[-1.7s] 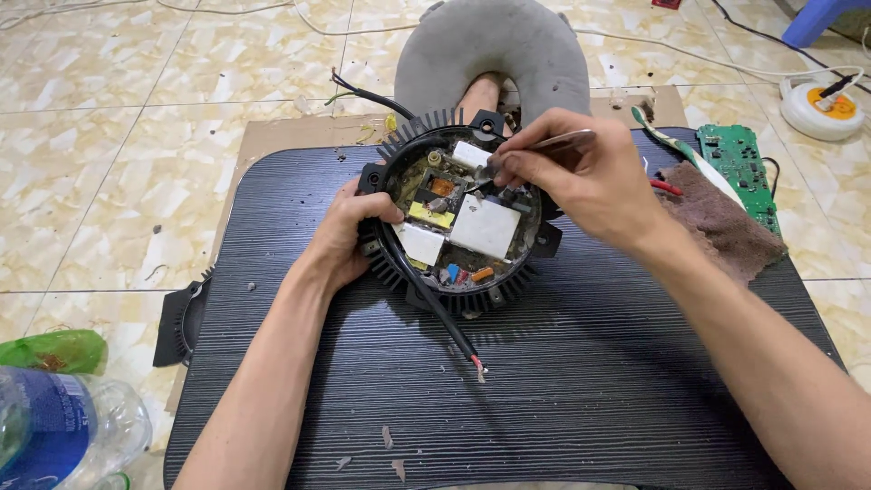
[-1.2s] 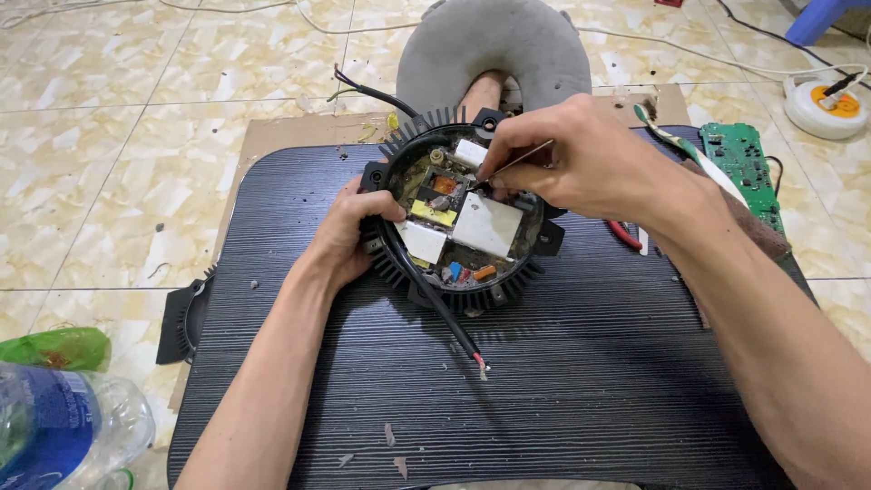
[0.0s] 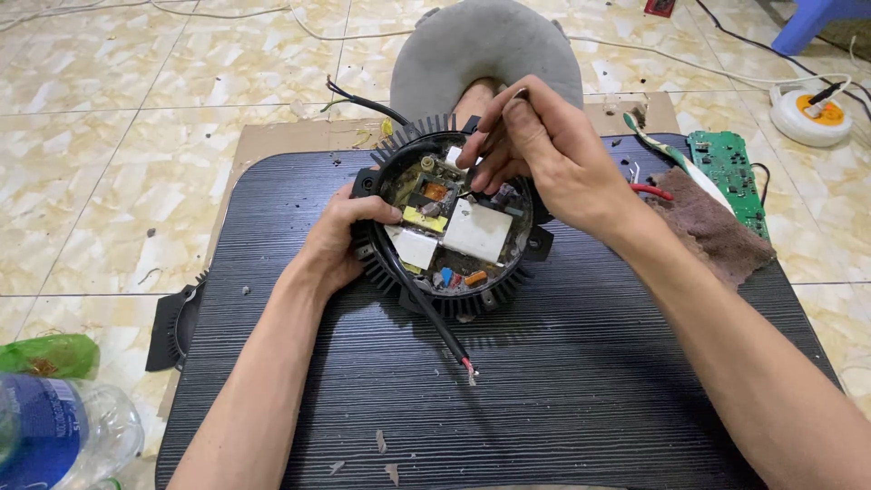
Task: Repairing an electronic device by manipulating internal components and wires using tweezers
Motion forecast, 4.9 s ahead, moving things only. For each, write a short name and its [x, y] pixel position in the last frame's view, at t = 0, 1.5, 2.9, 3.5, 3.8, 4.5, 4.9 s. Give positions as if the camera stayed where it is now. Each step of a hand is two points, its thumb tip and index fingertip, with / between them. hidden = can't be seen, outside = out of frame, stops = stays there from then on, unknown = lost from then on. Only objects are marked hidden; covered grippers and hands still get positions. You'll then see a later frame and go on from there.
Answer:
slim metal scalpel-like tool: [493, 140] hidden hidden [503, 163] [502, 154] [501, 169] [500, 177]
right hand: [507, 108]/[485, 124] [448, 238]/[460, 233] [469, 242]/[466, 222] [509, 134]/[496, 143] [513, 127]/[500, 136] [472, 216]/[474, 213] [509, 172]/[511, 171]

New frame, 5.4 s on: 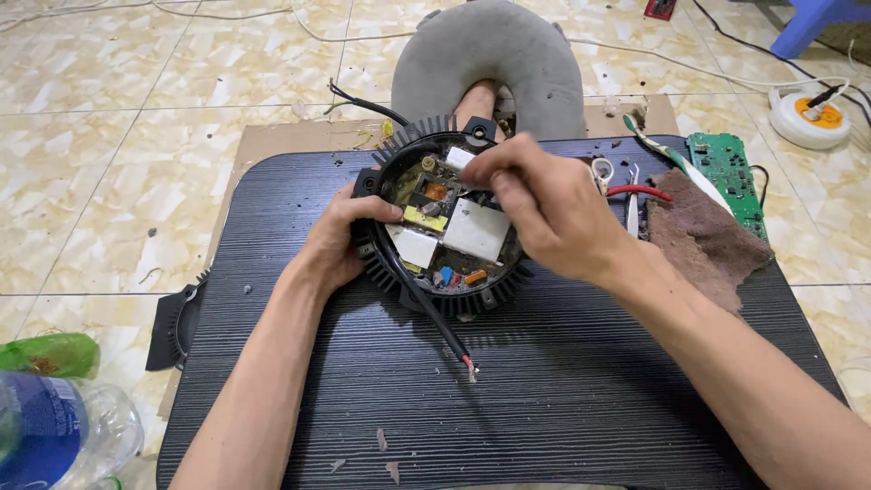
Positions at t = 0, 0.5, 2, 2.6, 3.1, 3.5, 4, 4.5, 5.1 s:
slim metal scalpel-like tool: [482, 185] [496, 173] [503, 164] [502, 165] [501, 167] [499, 169] [491, 172] [492, 172] [497, 177]
left hand: [389, 213]/[397, 195] [429, 218]/[406, 120] [330, 143]/[326, 144] [436, 191]/[436, 176] [436, 188]/[435, 176] [435, 191]/[431, 172] [432, 186]/[426, 172] [402, 166]/[396, 161] [370, 166]/[389, 153]
right hand: [497, 179]/[476, 174] [507, 156]/[492, 147] [513, 147]/[498, 146] [511, 148]/[494, 145] [509, 151]/[493, 149] [504, 157]/[486, 153] [480, 177]/[464, 165] [488, 184]/[469, 162] [479, 191]/[475, 174]

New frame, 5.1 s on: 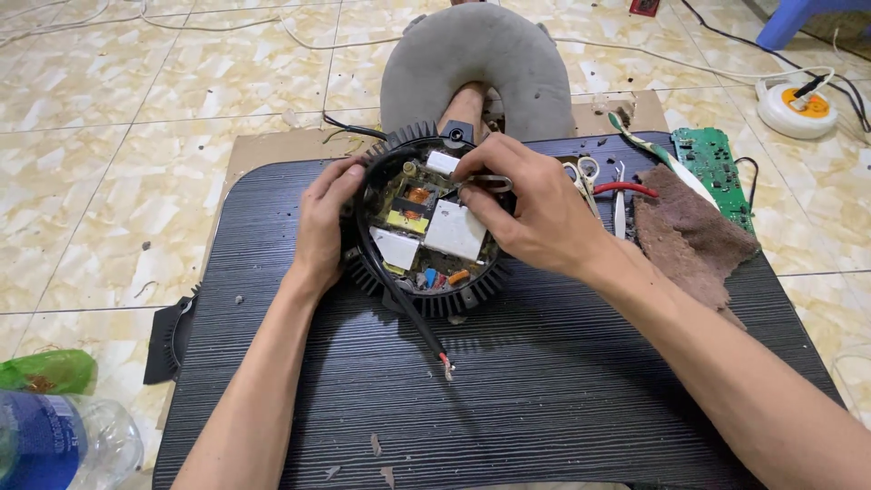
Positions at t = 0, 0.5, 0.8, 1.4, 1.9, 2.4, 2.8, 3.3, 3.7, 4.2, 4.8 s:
slim metal scalpel-like tool: [482, 181] [483, 174] [487, 163] [488, 164] [493, 161] [496, 159] [493, 151] [480, 172] [465, 190] [476, 175] [489, 153]
left hand: [358, 173]/[377, 160] [388, 203]/[392, 192] [386, 210]/[395, 197] [391, 196]/[395, 191] [382, 207]/[385, 192] [382, 222]/[387, 192] stops
right hand: [465, 195]/[460, 179] [468, 180]/[464, 168] [476, 170]/[469, 158] [478, 163]/[478, 155] [484, 152]/[477, 152] [485, 154]/[482, 145] [494, 151]/[496, 144] [480, 169]/[471, 162] [483, 196]/[466, 191] [476, 174]/[474, 160] [495, 144]/[491, 128]

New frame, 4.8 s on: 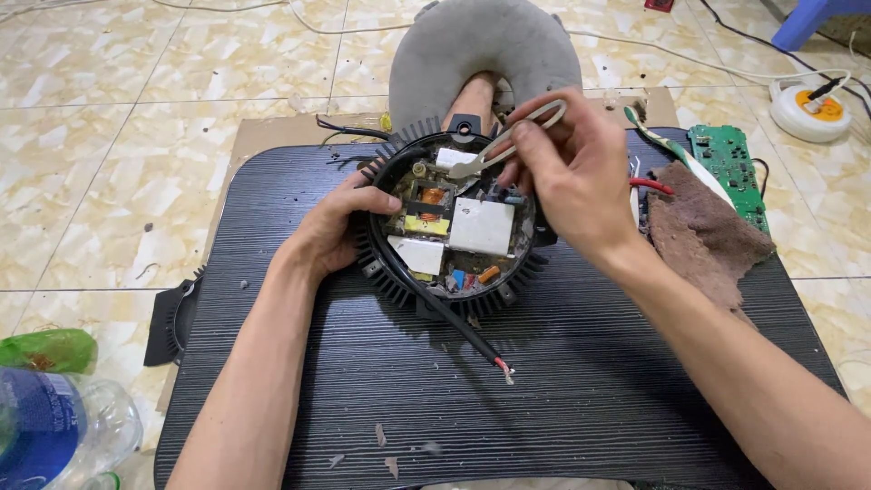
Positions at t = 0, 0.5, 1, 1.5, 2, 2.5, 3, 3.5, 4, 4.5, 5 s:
slim metal scalpel-like tool: [506, 143] [492, 149] [499, 149] [490, 170] [500, 148] [490, 170] [494, 165] [499, 159] [499, 157] [498, 151] [489, 173]
right hand: [513, 133]/[510, 117] [498, 143]/[487, 127] [499, 149]/[492, 130] [494, 168]/[479, 157] [502, 153]/[493, 140] [496, 167]/[483, 158] [476, 194]/[455, 185] [514, 159]/[500, 148] [502, 142]/[484, 141] [499, 141]/[484, 139] [499, 166]/[480, 167]

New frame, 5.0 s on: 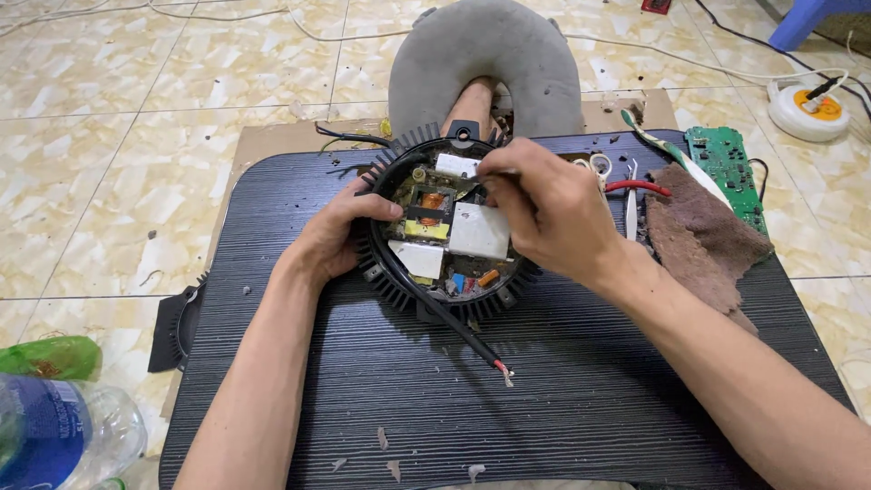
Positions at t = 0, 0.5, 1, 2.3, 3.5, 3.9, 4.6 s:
slim metal scalpel-like tool: [486, 178] [489, 167] hidden [485, 185] [489, 182] [498, 164] [508, 147]
left hand: [397, 214]/[403, 181] [394, 216]/[401, 184] [395, 214]/[398, 183] [395, 225]/[402, 195] [394, 212]/[407, 190] [398, 225]/[397, 194] [397, 225]/[393, 196]
right hand: [495, 171]/[476, 172] [490, 155]/[476, 159] [485, 193]/[461, 190] [490, 173]/[469, 172] [502, 178]/[494, 167] [508, 148]/[490, 151] [510, 126]/[502, 128]

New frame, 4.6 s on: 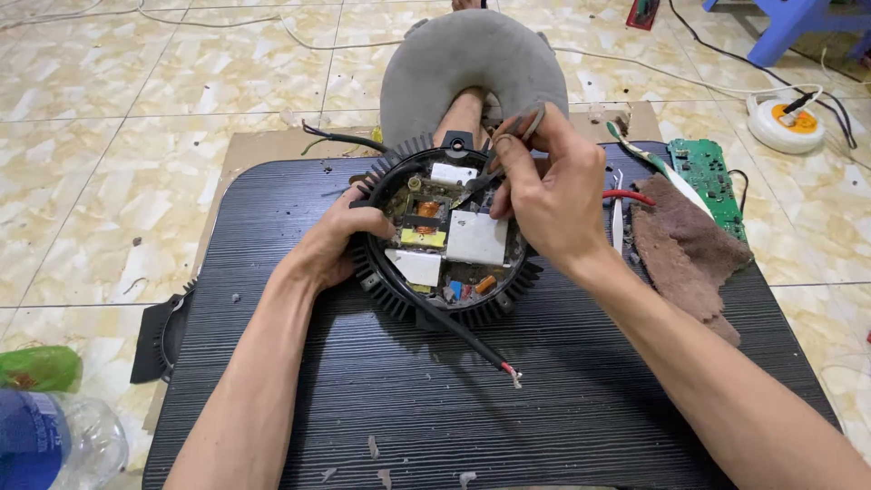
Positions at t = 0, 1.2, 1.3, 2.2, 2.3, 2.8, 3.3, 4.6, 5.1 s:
slim metal scalpel-like tool: [501, 157] [501, 158] [506, 155] [505, 159] [506, 158] [503, 159] [508, 207] [514, 157] [517, 153]
right hand: [503, 136]/[496, 138] [509, 142]/[503, 138] [511, 140]/[506, 136] [504, 142]/[514, 143] [502, 138]/[519, 141] [491, 143]/[500, 150] [490, 198]/[506, 213] [500, 144]/[509, 147] [504, 137]/[515, 141]

